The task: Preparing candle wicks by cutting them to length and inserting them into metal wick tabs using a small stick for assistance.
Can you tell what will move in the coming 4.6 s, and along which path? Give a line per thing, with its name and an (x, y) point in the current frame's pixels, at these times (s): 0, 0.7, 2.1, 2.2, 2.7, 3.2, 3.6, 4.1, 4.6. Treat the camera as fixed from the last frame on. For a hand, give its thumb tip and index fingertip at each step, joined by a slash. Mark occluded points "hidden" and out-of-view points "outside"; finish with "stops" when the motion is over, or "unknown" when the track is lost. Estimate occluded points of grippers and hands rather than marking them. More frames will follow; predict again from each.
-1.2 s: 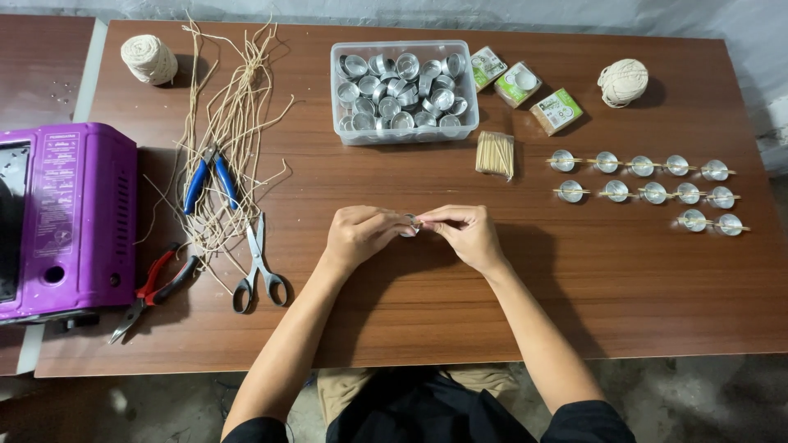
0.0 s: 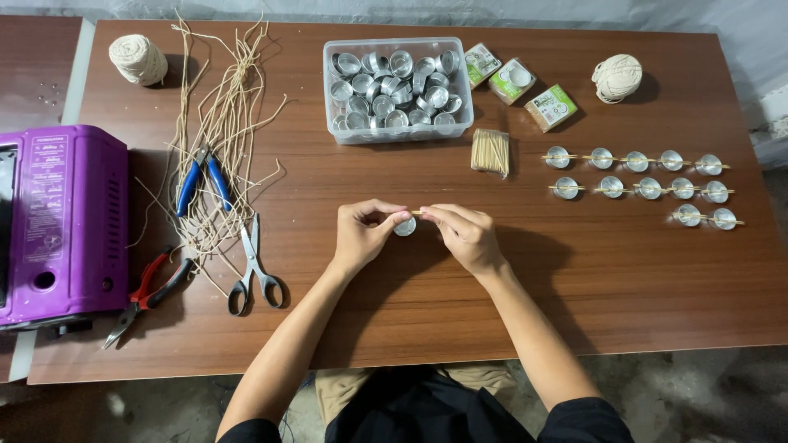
small wooden stick with wick: (415, 213) (412, 213) (411, 218) (410, 219) (406, 220) (404, 225) (404, 224) (405, 224) (412, 228)
left hand: (411, 214)/(406, 205) (406, 215)/(403, 209) (408, 225)/(405, 223) (409, 226)/(406, 223) (395, 226)/(393, 219) (396, 236)/(396, 227) (393, 233)/(394, 224) (388, 240)/(387, 217) (385, 240)/(382, 217)
right hand: (427, 214)/(421, 211) (422, 211)/(418, 212) (417, 223)/(416, 214) (418, 223)/(416, 213) (416, 221)/(413, 218) (417, 226)/(413, 224) (417, 227)/(412, 224) (418, 243)/(421, 204) (415, 245)/(412, 218)

